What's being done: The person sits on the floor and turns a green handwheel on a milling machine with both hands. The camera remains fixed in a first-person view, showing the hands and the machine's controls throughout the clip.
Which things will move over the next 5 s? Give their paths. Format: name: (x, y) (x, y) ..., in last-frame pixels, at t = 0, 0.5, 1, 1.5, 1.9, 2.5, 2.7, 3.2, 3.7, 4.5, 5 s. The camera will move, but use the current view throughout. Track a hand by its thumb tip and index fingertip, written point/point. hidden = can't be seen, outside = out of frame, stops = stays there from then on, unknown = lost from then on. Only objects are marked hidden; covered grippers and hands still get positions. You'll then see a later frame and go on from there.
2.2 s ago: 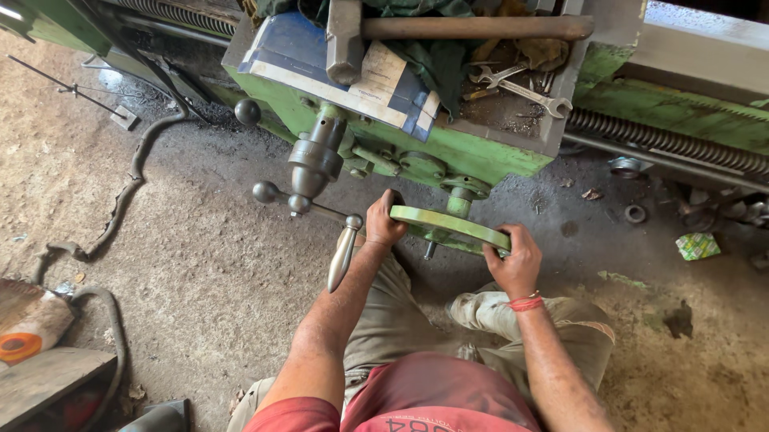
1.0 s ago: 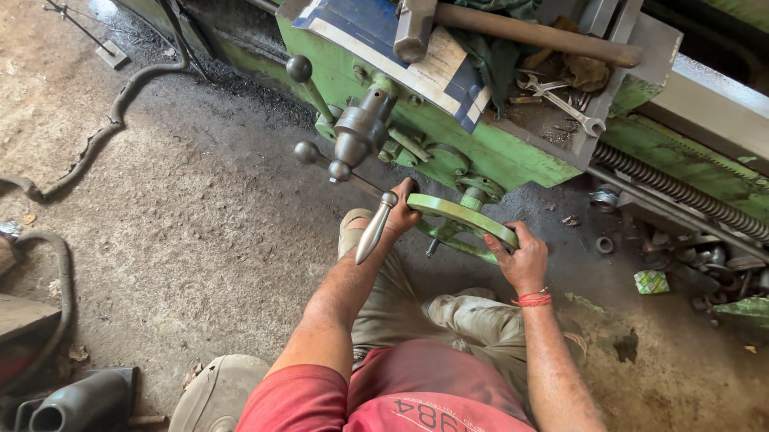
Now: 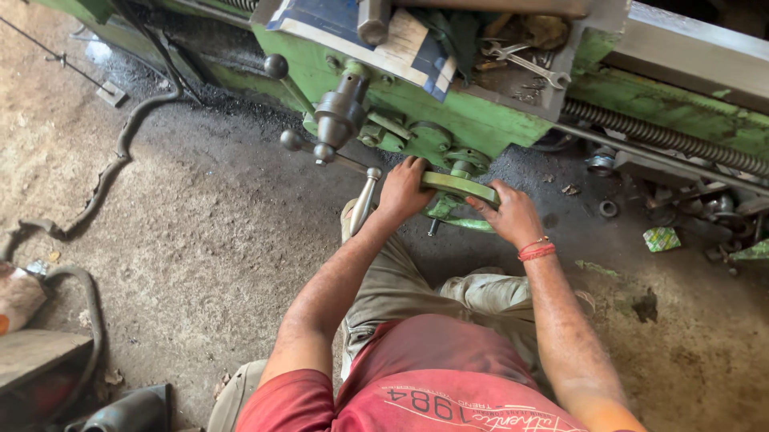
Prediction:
left hand: (432, 189)/(426, 167) (433, 178)/(412, 160) (433, 177)/(404, 162) (433, 177)/(408, 161) (432, 177)/(410, 162) (428, 178)/(412, 164) (427, 175)/(414, 160) (425, 173)/(414, 161) stops
right hand: (467, 201)/(490, 195) (493, 202)/(507, 194) (495, 201)/(509, 199) (500, 204)/(515, 199) stops

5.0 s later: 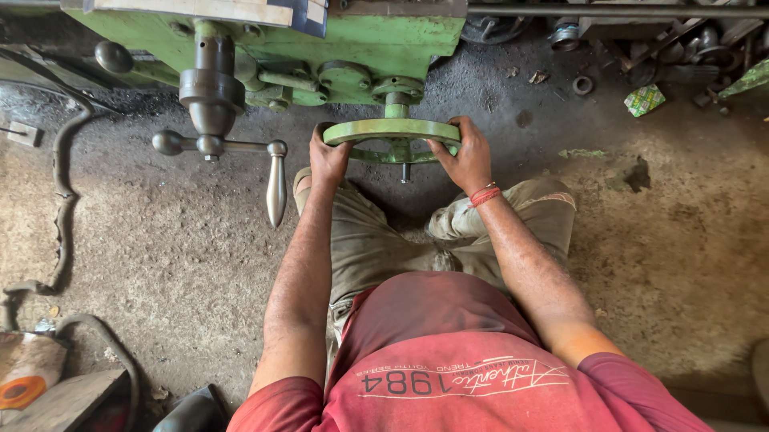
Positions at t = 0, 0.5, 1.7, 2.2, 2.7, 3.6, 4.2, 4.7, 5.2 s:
left hand: (352, 136)/(337, 127) (351, 138)/(337, 128) (352, 142)/(340, 132) (352, 143)/(342, 133) (351, 144)/(342, 133) (353, 144)/(346, 136) (353, 148)/(349, 140) stops

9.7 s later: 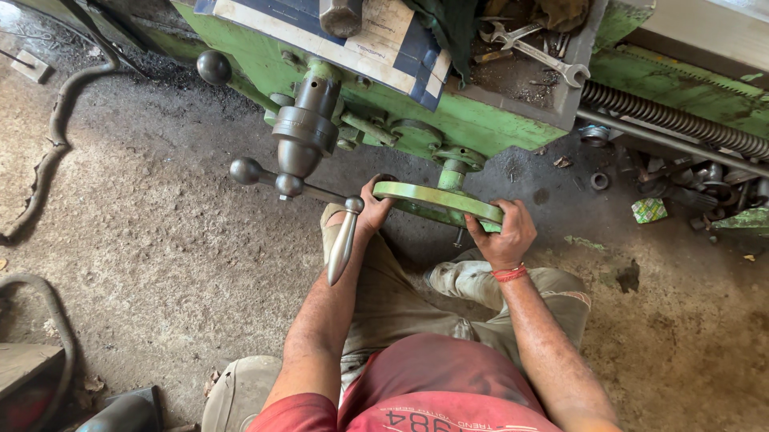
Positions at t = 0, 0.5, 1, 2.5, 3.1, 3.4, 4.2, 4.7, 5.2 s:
green handwheel: (437, 202) (436, 203) (435, 204) (456, 205) stops
left hand: (397, 192)/(395, 181) (398, 192)/(396, 183) (397, 194)/(396, 184) (418, 172)/(402, 180) (414, 169)/(401, 177) (414, 169)/(401, 177) (411, 170)/(399, 178) stops
right hand: (464, 212)/(496, 203) (462, 211)/(493, 201) (459, 213)/(492, 203) (473, 224)/(499, 212) (488, 215)/(504, 207) (489, 213)/(506, 207) (490, 213)/(504, 208) (492, 209)/(505, 209) (495, 207)/(508, 212)

